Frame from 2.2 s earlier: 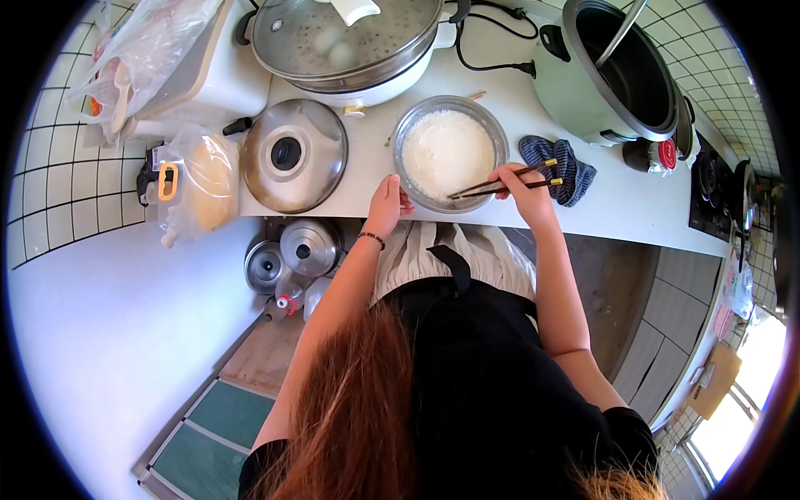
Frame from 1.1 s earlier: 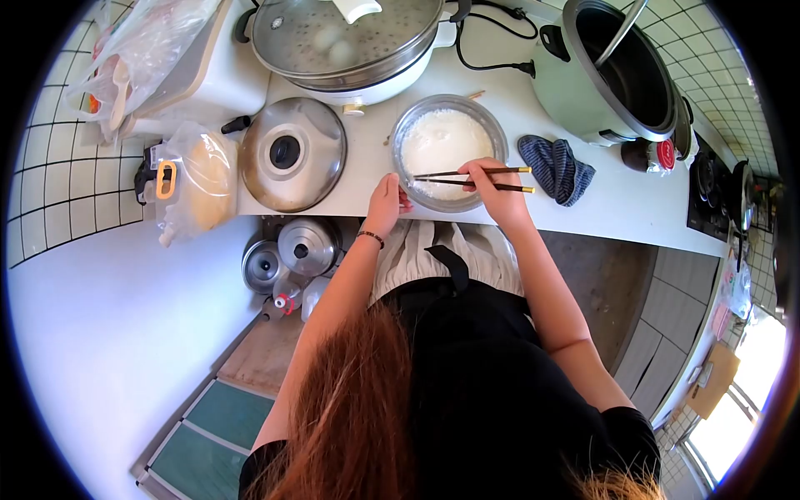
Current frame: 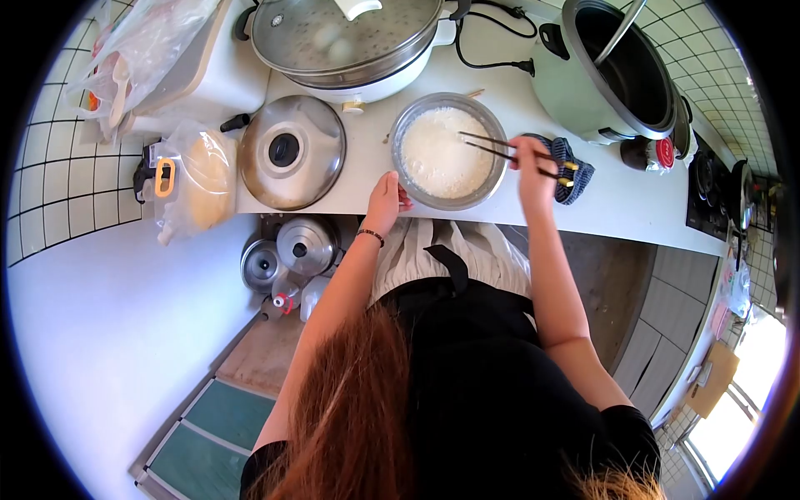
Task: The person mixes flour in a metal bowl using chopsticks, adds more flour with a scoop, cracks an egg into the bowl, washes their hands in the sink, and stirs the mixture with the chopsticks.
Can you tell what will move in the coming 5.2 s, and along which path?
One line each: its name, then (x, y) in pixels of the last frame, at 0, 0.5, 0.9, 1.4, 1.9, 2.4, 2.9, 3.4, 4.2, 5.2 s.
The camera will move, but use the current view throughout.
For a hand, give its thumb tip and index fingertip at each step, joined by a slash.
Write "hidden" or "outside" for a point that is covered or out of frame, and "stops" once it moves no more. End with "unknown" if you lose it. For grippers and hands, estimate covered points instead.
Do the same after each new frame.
black chopsticks with gold ends: (518, 155) (533, 167) (535, 167) (537, 166) (527, 165) (529, 167) (530, 170) (515, 173) (515, 150) (534, 201)
left hand: (393, 173)/(404, 182) (393, 172)/(403, 183) (392, 172)/(404, 182) (393, 172)/(403, 184) (393, 172)/(404, 182) (392, 171)/(404, 183) (393, 172)/(404, 183) (392, 173)/(404, 182) (393, 172)/(404, 184) (249, 169)/(258, 170)
right hand: (518, 146)/(509, 146) (539, 153)/(527, 157) (544, 154)/(533, 157) (547, 154)/(535, 158) (537, 152)/(526, 157) (537, 153)/(527, 158) (532, 155)/(524, 162) (507, 161)/(498, 164) (505, 142)/(498, 141) (549, 193)/(541, 191)

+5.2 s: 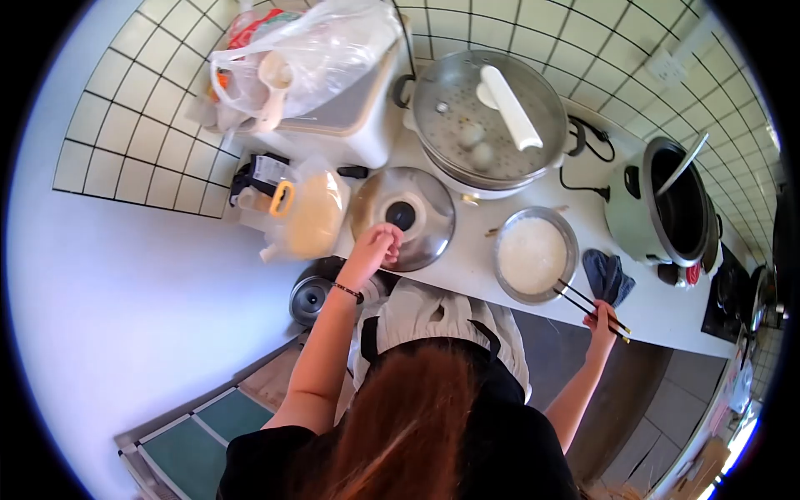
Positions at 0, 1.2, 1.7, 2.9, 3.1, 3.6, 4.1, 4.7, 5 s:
black chopsticks with gold ends: (592, 309) (590, 304) (591, 309) (545, 295) (553, 297) (549, 302) (558, 308) (562, 290) (565, 284)
white plastic flour scoop: (274, 80) (229, 129) (485, 264) (532, 252) (535, 256) (534, 254) (529, 251) (512, 239) (501, 237)
left hand: (391, 233)/(398, 236) (209, 193)/(214, 192) (427, 306)/(428, 305) (506, 284)/(495, 280) (508, 288)/(498, 285) (507, 286)/(498, 283) (503, 284)/(494, 283) (486, 273)/(481, 274) (473, 274)/(468, 275)
right hand: (604, 305)/(599, 302) (598, 302)/(592, 296) (605, 305)/(595, 300) (545, 293)/(549, 286) (552, 294)/(556, 287) (549, 302)/(553, 294) (557, 305)/(559, 298) (567, 285)/(565, 282) (571, 277)/(565, 274)

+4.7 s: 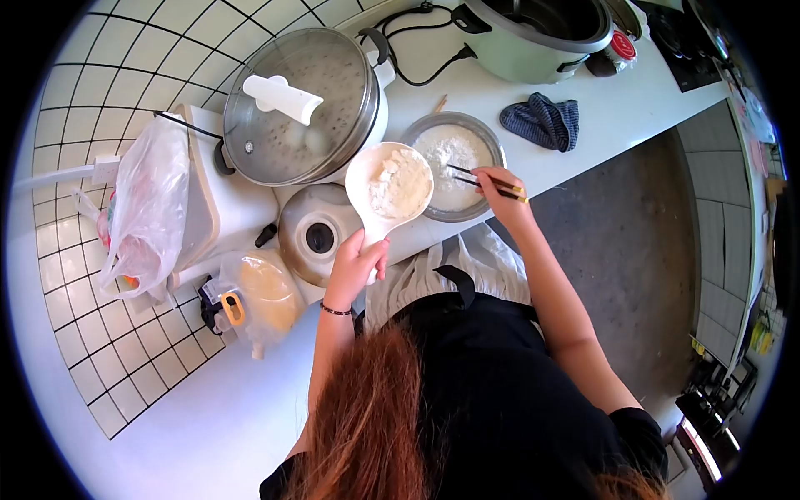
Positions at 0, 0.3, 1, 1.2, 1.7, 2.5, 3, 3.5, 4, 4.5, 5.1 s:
black chopsticks with gold ends: (488, 182) (486, 174) (476, 167) (485, 169) (472, 174) (476, 165) (499, 164) (501, 159) (475, 161) (479, 159) (493, 155)
white plastic flour scoop: (388, 190) (379, 197) (357, 218) (343, 223) (267, 262) (130, 288) (132, 264) (146, 252) (149, 256) (138, 260) (143, 241)
left hand: (386, 243)/(387, 244) (378, 252)/(378, 255) (357, 274)/(359, 274) (343, 282)/(346, 282) (271, 327)/(276, 322) (138, 325)/(142, 318) (140, 285)/(143, 279) (156, 271)/(161, 267) (155, 284)/(164, 274) (150, 291)/(154, 287) (146, 276)/(150, 275)
right hand: (488, 175)/(484, 173) (486, 164)/(479, 165) (475, 159)/(468, 160) (475, 161)/(468, 163) (469, 164)/(465, 167) (473, 153)/(467, 158) (497, 152)/(491, 157) (494, 151)/(487, 154) (474, 148)/(466, 153) (482, 147)/(475, 152) (498, 145)/(489, 147)

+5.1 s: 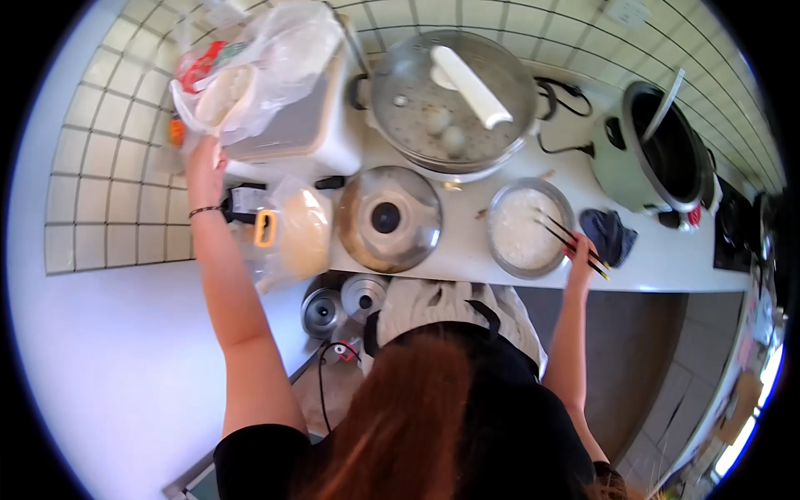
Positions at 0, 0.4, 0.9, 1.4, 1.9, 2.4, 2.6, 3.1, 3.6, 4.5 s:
black chopsticks with gold ends: (572, 241) (573, 249) (562, 245) (565, 255) (573, 269) (558, 272) (555, 286) (594, 376) (630, 467) (676, 464)
metal bowl of flour batter: (530, 227) (530, 227) (530, 227) (530, 227) (530, 227) (530, 232) (527, 246) (591, 333) (646, 439) (696, 442)
left hand: (209, 138)/(213, 140) (225, 152)/(235, 146) (198, 184)/(193, 177) (432, 239)/(434, 232) (467, 230)/(469, 225) (495, 205)/(492, 204) (494, 217)/(489, 217) (576, 303)/(572, 299) (653, 415)/(654, 412) (709, 425)/(709, 423)
right hand: (582, 237)/(573, 233) (574, 241)/(566, 238) (570, 240)/(562, 237) (566, 245)/(558, 244) (581, 263)/(578, 254) (565, 268)/(565, 258) (564, 281)/(564, 270) (606, 374)/(610, 364) (638, 467)/(643, 456) (680, 465)/(682, 460)

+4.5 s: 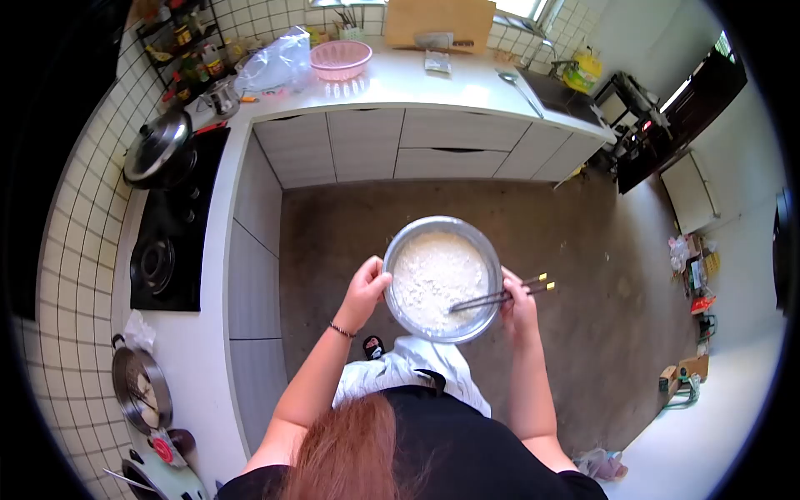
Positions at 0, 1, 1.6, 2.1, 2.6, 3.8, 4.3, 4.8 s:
black chopsticks with gold ends: (502, 295) (454, 80) (430, 69) (425, 67) (411, 50) (408, 52) (416, 54) (418, 56)
metal bowl of flour batter: (442, 279) (419, 79) (402, 67) (398, 69) (397, 62) stops
left hand: (391, 274)/(384, 280) (390, 81)/(389, 84) (379, 67)/(379, 70) (378, 71)/(377, 74) (377, 70)/(378, 74) (370, 72)/(373, 79) (372, 72)/(375, 78) (377, 73)/(378, 78)
right hand: (507, 280)/(497, 265) (454, 73)/(446, 74) (430, 63)/(426, 66) (425, 61)/(422, 63) (410, 46)/(408, 50) (406, 50)/(404, 54) (415, 51)/(411, 55) (418, 53)/(414, 57)

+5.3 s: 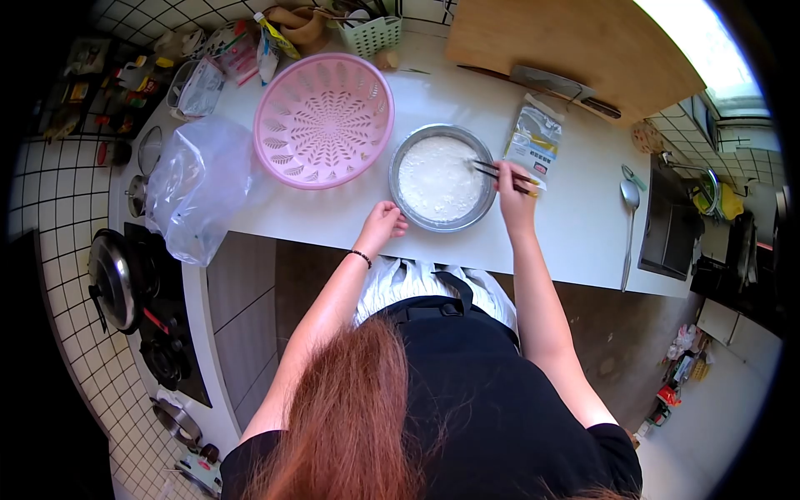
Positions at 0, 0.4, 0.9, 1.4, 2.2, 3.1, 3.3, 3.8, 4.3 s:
black chopsticks with gold ends: (505, 176) (472, 199) (462, 192) (467, 188) (487, 177) (471, 165) (457, 176) (459, 166) (466, 189)
left hand: (397, 207)/(398, 208) (380, 205)/(383, 207) (366, 211)/(370, 213) (366, 212)/(370, 214) (397, 211)/(398, 211) stops
right hand: (502, 167)/(496, 166) (469, 187)/(462, 194) (464, 181)/(456, 186) (466, 173)/(458, 179) (486, 162)/(476, 170) (470, 154)/(459, 159) (460, 160)/(450, 168) (459, 154)/(449, 163) (458, 177)/(452, 189)

